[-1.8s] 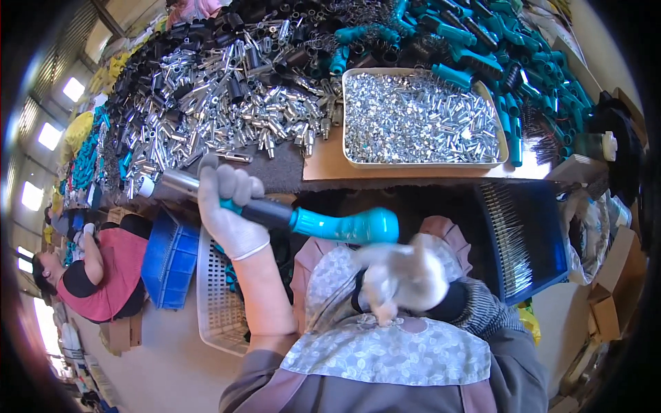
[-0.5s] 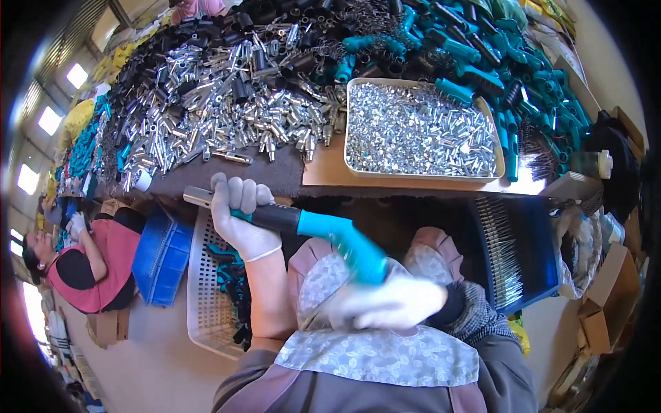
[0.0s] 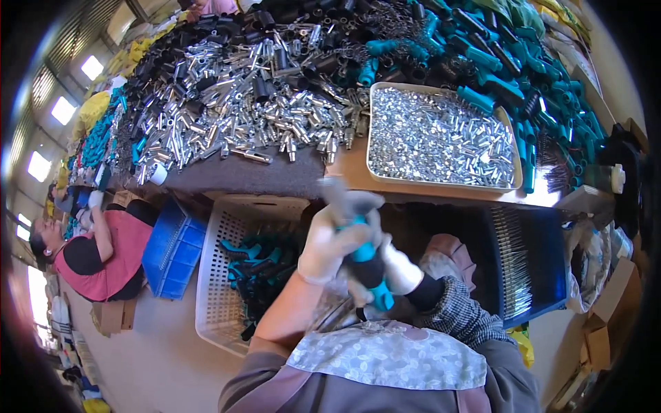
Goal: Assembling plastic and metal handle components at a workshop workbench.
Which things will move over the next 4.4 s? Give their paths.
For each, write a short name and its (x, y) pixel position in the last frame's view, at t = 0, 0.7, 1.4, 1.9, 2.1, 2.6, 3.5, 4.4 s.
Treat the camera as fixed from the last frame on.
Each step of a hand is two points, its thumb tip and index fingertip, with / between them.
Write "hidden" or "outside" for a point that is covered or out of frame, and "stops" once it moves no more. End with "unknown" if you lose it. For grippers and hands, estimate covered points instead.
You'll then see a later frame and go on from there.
teal and black spray gun: (364, 258) (410, 249) (414, 263) (415, 264) (415, 262) (419, 259) (376, 260) (383, 260)
left hand: (368, 235)/(375, 202) (330, 208)/(336, 202) (346, 261)/(360, 240) (342, 260)/(350, 243) (344, 259)/(352, 249) (356, 258)/(362, 249) (379, 272)/(381, 252) (388, 270)/(382, 260)
right hand: (391, 232)/(341, 271) (373, 251)/(370, 220) (379, 269)/(373, 250) (381, 270)/(378, 248) (384, 269)/(382, 247) (384, 267)/(382, 245) (378, 250)/(378, 249) (383, 237)/(383, 240)

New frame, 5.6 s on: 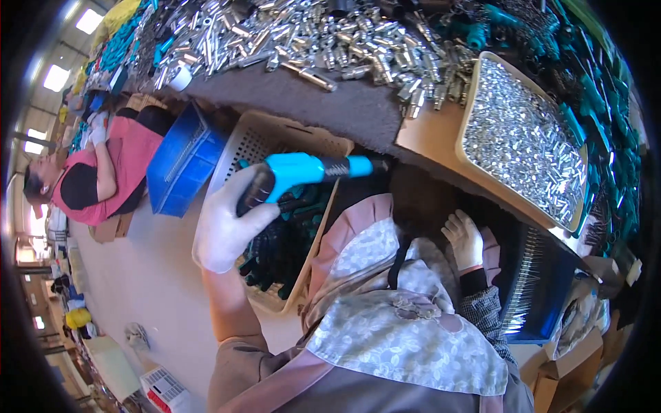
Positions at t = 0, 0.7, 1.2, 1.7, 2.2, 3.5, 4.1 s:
chrome valve tube: hidden hidden hidden hidden (474, 38) (429, 258) (446, 203)
left hand: (274, 211)/(267, 171) (318, 212)/(317, 209) (375, 78)/(375, 74) (290, 2)/outside (323, 30)/(313, 34) (425, 280)/(444, 253) (433, 184)/(427, 132)
right hand: (468, 220)/(456, 211) (429, 222)/(419, 218) (460, 116)/(450, 103) (437, 59)/(437, 61) (491, 53)/(491, 50) (544, 110)/(536, 102) (488, 251)/(483, 230)

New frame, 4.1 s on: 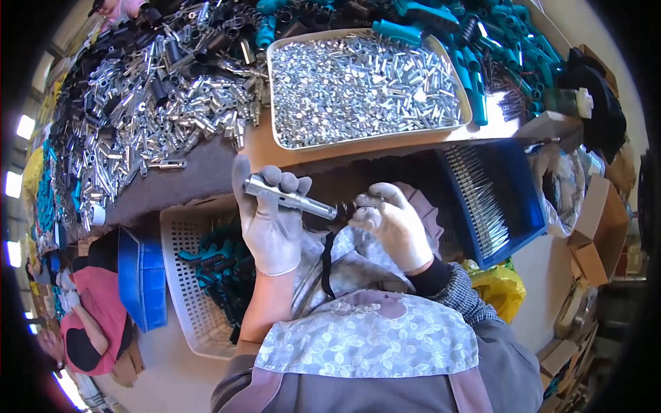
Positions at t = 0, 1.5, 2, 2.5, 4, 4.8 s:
chrome valve tube: (290, 198) (343, 248) (350, 249) (343, 253) (301, 229) (319, 251)
dark coil spring: (347, 211) (361, 238) (368, 241) (361, 243) (313, 203) (346, 231)
thin metal valve rod: hidden hidden (489, 241) (486, 240) (325, 237) (366, 222)
left hand: (260, 194)/(241, 156) (344, 257)/(347, 240) (345, 256)/(349, 238) (341, 262)/(343, 246) (301, 243)/(291, 223) (327, 259)/(320, 241)
right hand: (383, 205)/(371, 189) (495, 202)/(494, 200) (489, 249)/(490, 244) (488, 247)/(487, 239) (342, 238)/(337, 232) (368, 229)/(364, 223)

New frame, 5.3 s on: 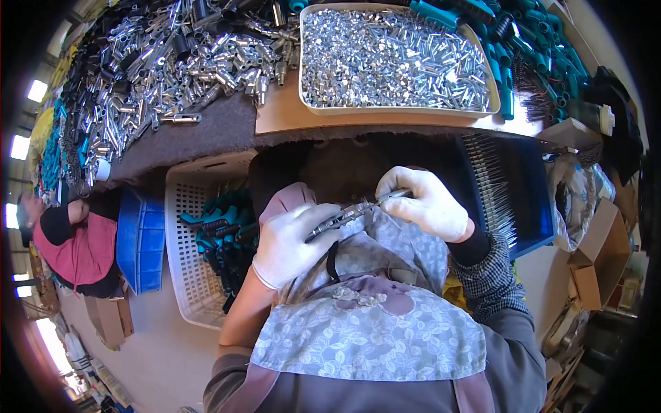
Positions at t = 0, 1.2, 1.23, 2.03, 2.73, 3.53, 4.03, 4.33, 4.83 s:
chrome valve tube: (330, 223) (346, 218) (346, 218) (336, 212) (330, 211) (335, 217) hidden hidden hidden
thin metal valve rod: (386, 198) (373, 202) (374, 202) (362, 195) (354, 195) (359, 206) hidden hidden hidden
teal slotted plastic sleeve: hidden hidden hidden hidden (535, 95) (395, 196) (366, 228) (364, 227) (365, 239)
left hand: (335, 233)/(333, 212) (349, 233)/(349, 205) (349, 234)/(349, 206) (338, 220)/(334, 204) (331, 220)/(327, 203) (337, 229)/(334, 208) (351, 251)/(353, 212) (349, 250)/(350, 216) (357, 261)/(361, 224)
right hand: (385, 207)/(380, 201) (385, 191)/(361, 191) (384, 192)/(360, 192) (425, 157)/(406, 154) (543, 91)/(552, 94) (405, 208)/(396, 183) (374, 233)/(366, 218) (366, 230)/(356, 199) (370, 243)/(359, 209)

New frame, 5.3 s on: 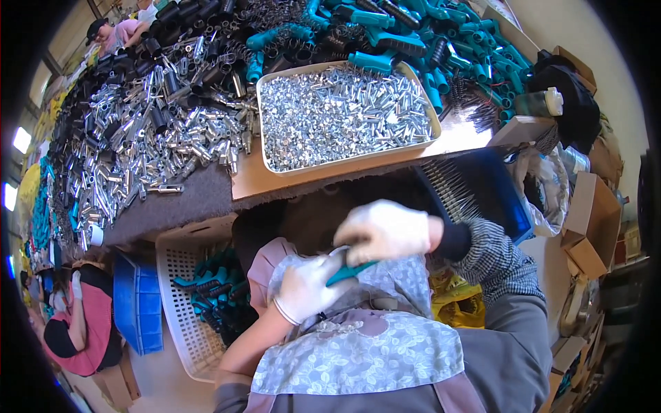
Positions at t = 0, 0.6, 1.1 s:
teal slotted plastic sleeve: (349, 272) (335, 251) (324, 254)
small metal pin: hidden (399, 102) (333, 237)
left hand: (350, 284)/(346, 256) (333, 271)/(325, 242) (324, 267)/(316, 243)
right hand: (352, 259)/(342, 244) (401, 103)/(401, 100) (340, 236)/(338, 233)

